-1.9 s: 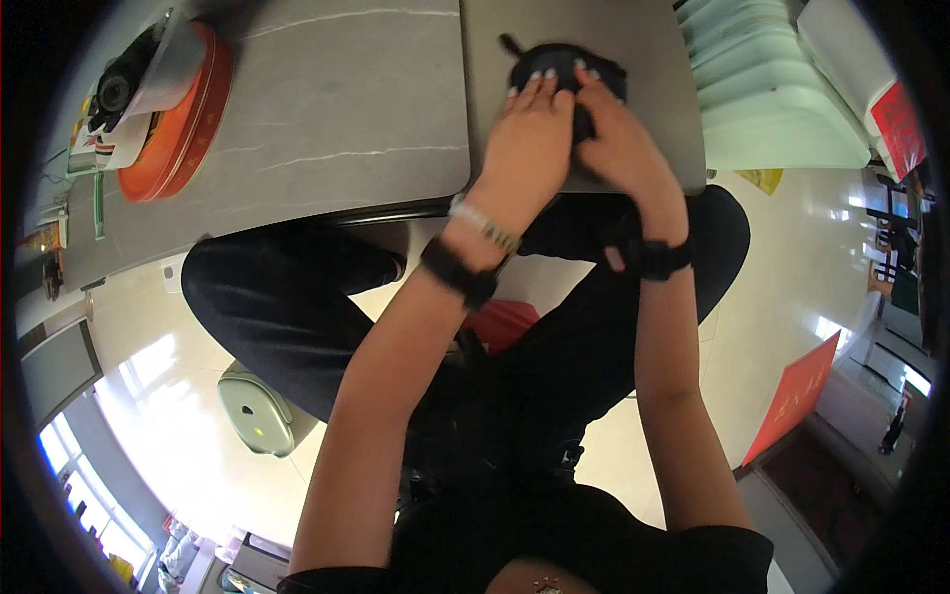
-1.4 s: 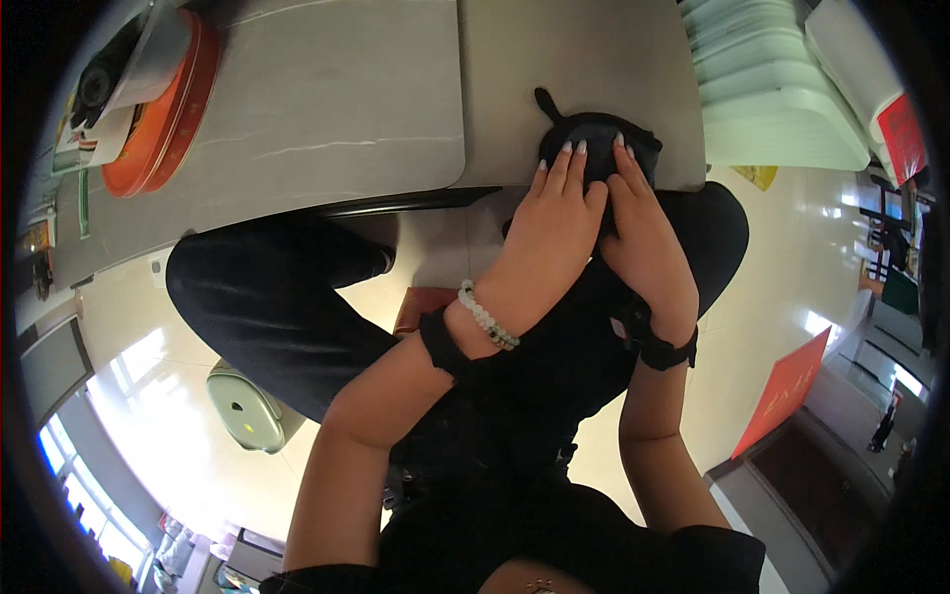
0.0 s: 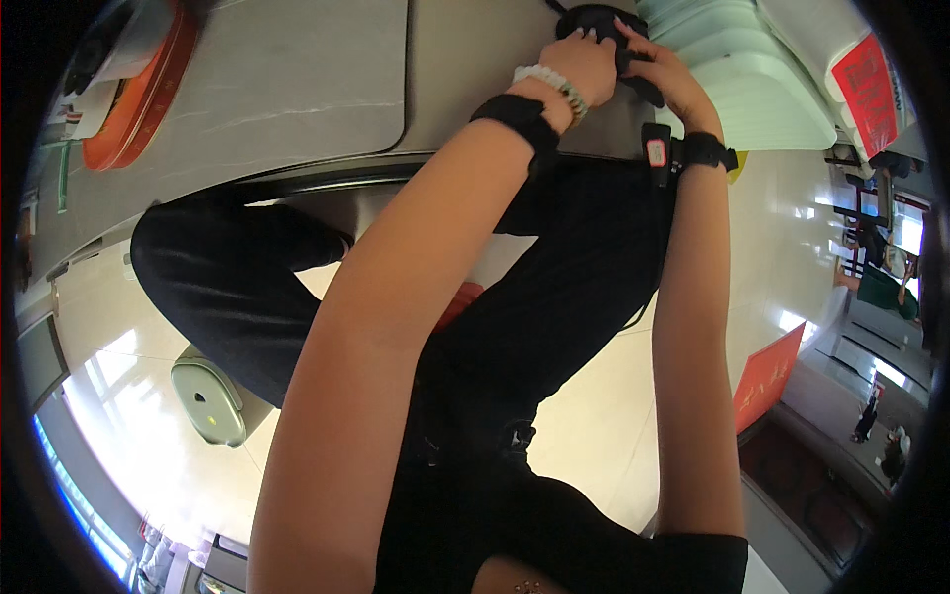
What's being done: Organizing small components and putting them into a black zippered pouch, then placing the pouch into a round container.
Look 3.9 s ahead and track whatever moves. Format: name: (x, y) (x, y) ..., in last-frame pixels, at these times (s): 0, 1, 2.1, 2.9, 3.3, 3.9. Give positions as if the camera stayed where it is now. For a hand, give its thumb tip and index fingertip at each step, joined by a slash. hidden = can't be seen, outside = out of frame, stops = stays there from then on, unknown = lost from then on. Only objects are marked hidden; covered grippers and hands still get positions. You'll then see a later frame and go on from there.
black folded cloth with a hanging loop: (603, 33) (543, 111) (596, 105) (475, 116) (610, 102) (608, 122)
left hand: (598, 63)/(598, 43) (502, 164)/(520, 136) (594, 150)/(590, 126) (456, 184)/(458, 163) (611, 149)/(623, 125) (573, 182)/(588, 145)
right hand: (624, 69)/(621, 64) (553, 162)/(555, 139) (597, 154)/(603, 126) (477, 183)/(479, 154) (620, 160)/(624, 118) (602, 179)/(612, 161)

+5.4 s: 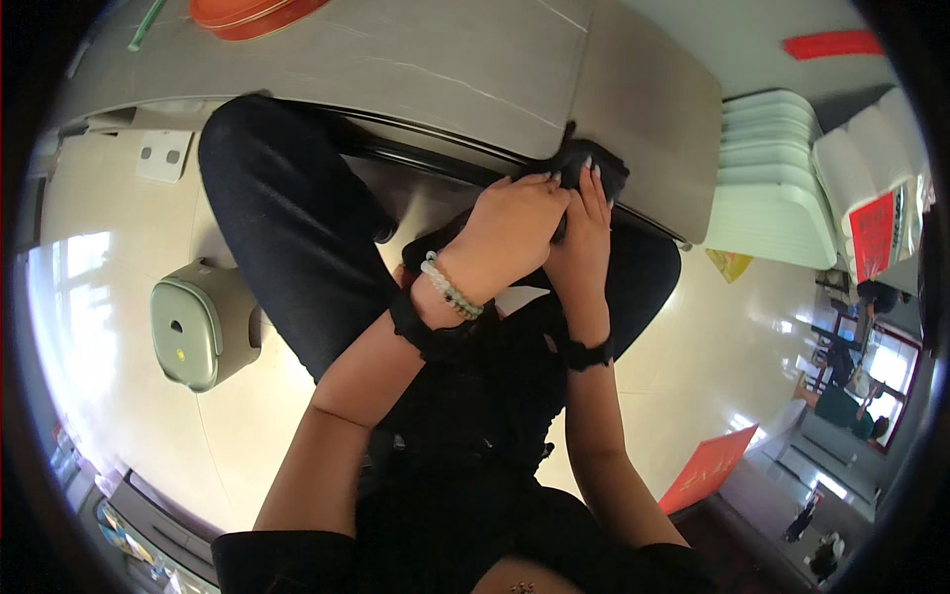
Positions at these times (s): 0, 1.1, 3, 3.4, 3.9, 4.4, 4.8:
black folded cloth with a hanging loop: (583, 172) (548, 245) (453, 177) (460, 187) (474, 183) (416, 166) (484, 184)
left hand: (542, 221)/(554, 196) (529, 217)/(534, 224) (422, 152)/(431, 153) (432, 158)/(444, 163) (441, 157)/(450, 157) (388, 144)/(402, 147) (461, 159)/(466, 165)
right hand: (545, 217)/(562, 192) (595, 248)/(582, 239) (471, 187)/(464, 187) (476, 192)/(468, 193) (503, 183)/(495, 186) (437, 166)/(432, 172) (503, 187)/(494, 187)

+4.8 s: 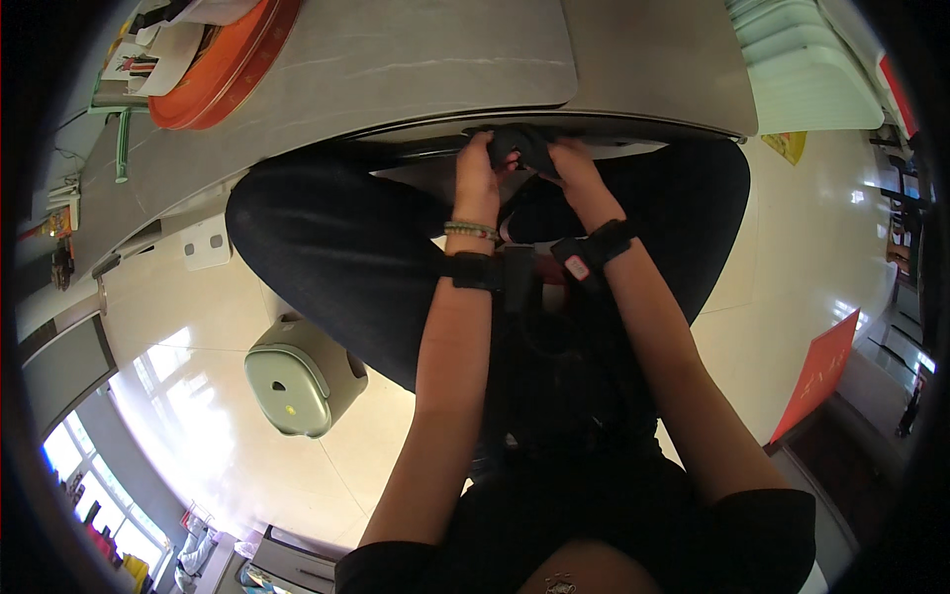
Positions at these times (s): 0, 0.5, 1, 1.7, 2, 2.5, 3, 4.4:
black folded cloth with a hanging loop: (521, 147) (451, 153) (546, 152) (516, 161) (538, 167) (531, 169) (512, 148) (539, 147)
left hand: (488, 132)/(496, 136) (418, 143)/(431, 139) (517, 136)/(518, 136) (483, 154)/(486, 153) (510, 158)/(510, 158) (495, 154)/(495, 159) (471, 124)/(480, 136) (490, 128)/(493, 150)
right hand: (541, 143)/(533, 146) (473, 157)/(470, 156) (569, 146)/(560, 141) (551, 156)/(543, 155) (565, 163)/(561, 154) (558, 159)/(554, 157) (551, 131)/(539, 127) (580, 131)/(566, 129)

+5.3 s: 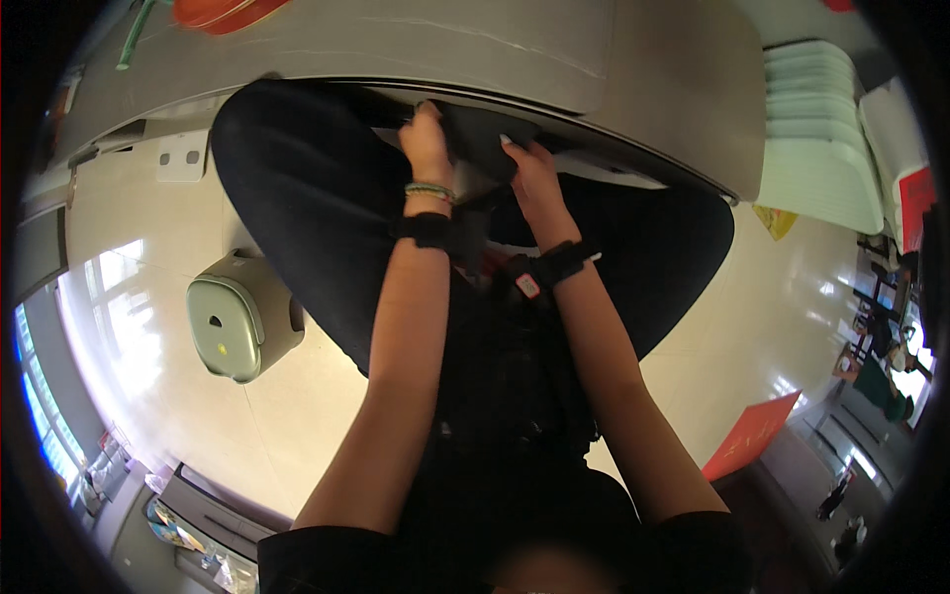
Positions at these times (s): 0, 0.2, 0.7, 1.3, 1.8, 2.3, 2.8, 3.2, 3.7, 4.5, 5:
black folded cloth with a hanging loop: (479, 138) (473, 130) (442, 131) (503, 144) (542, 151) (534, 136) (553, 159) (556, 157) (533, 157) (554, 162) (506, 147)
left hand: (431, 101)/(443, 115) (417, 92)/(422, 108) (393, 105)/(397, 117) (467, 113)/(465, 128) (518, 130)/(517, 137) (477, 110)/(472, 108) (531, 145)/(522, 143) (562, 165)/(546, 165) (506, 148)/(508, 137) (539, 150)/(536, 157) (491, 133)/(463, 136)
right hand: (506, 137)/(501, 134) (513, 125)/(507, 117) (466, 127)/(465, 133) (544, 151)/(543, 148) (570, 146)/(565, 143) (576, 121)/(557, 120) (580, 146)/(572, 144) (569, 147)/(567, 146) (567, 145)/(559, 148) (606, 137)/(581, 140) (557, 135)/(536, 143)

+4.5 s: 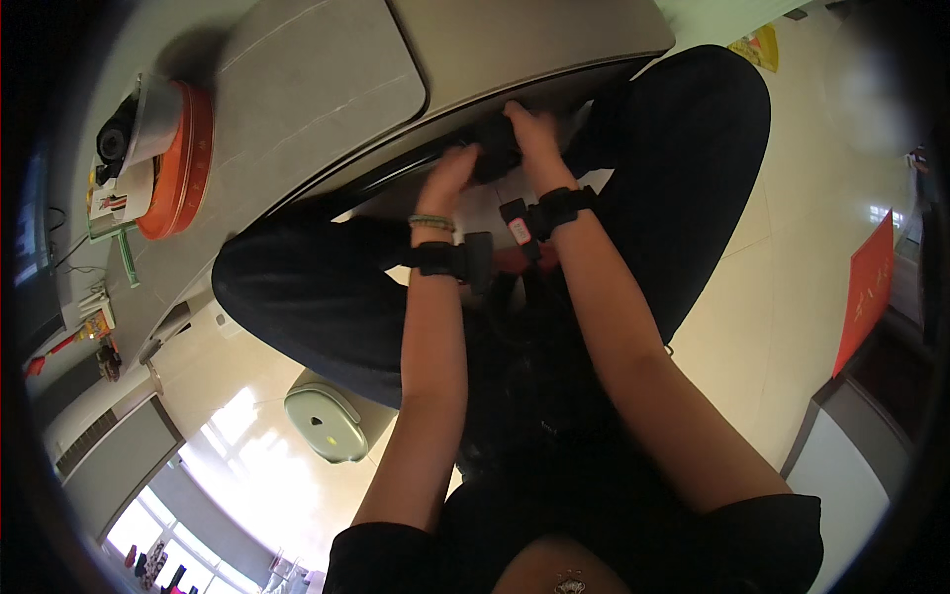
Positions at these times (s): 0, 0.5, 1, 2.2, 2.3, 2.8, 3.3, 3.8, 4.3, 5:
black folded cloth with a hanging loop: (493, 147) (444, 164) (522, 116) (525, 134) (559, 112) (551, 131) (415, 188) (445, 179) (461, 179) (431, 179)
left hand: (474, 147)/(481, 153) (421, 164)/(409, 178) (505, 117)/(495, 127) (525, 140)/(511, 149) (567, 116)/(555, 120) (564, 142)/(557, 134) (388, 186)/(393, 179) (418, 181)/(424, 179) (425, 181)/(419, 188) (405, 179)/(411, 183)
right hand: (510, 97)/(502, 112) (472, 126)/(469, 142) (565, 88)/(545, 93) (561, 101)/(569, 103) (608, 79)/(608, 80) (570, 105)/(583, 105) (424, 170)/(420, 168) (451, 165)/(452, 157) (479, 191)/(471, 167) (435, 172)/(428, 171)

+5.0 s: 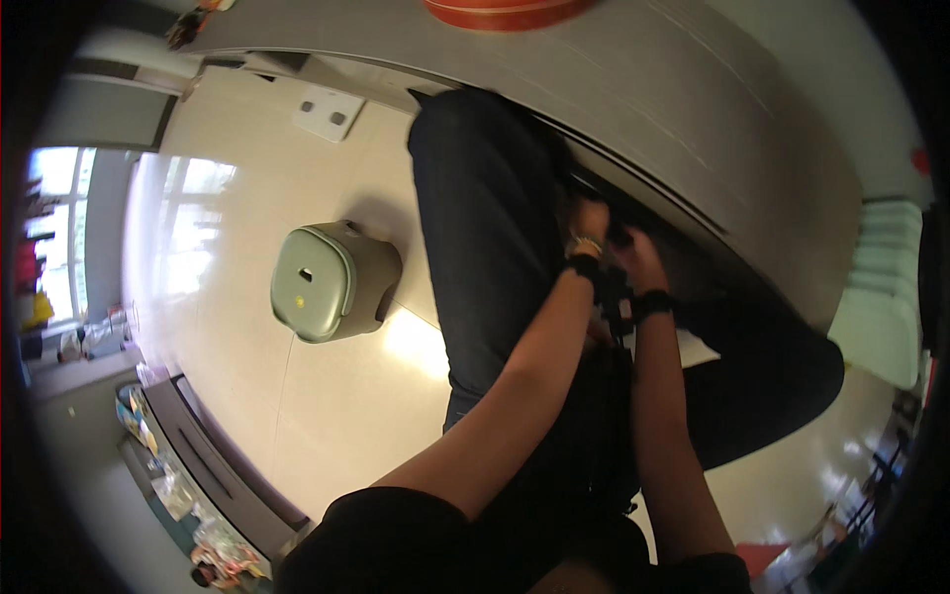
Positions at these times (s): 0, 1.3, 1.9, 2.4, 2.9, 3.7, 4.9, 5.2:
black folded cloth with a hanging loop: (612, 226) (645, 180) (746, 144) (730, 158) (716, 167) (706, 203) (701, 203) (706, 169)
left hand: (594, 203)/(592, 209) (611, 146)/(604, 139) (724, 179)/(747, 146) (712, 205)/(735, 165) (691, 231)/(727, 163) (663, 265)/(707, 204) (653, 269)/(701, 206) (671, 223)/(713, 160)
right hand: (625, 228)/(618, 221) (705, 217)/(684, 208) (741, 214)/(743, 198) (729, 220)/(737, 194) (714, 238)/(736, 172) (704, 286)/(722, 218) (709, 282)/(719, 221) (709, 229)/(727, 173)

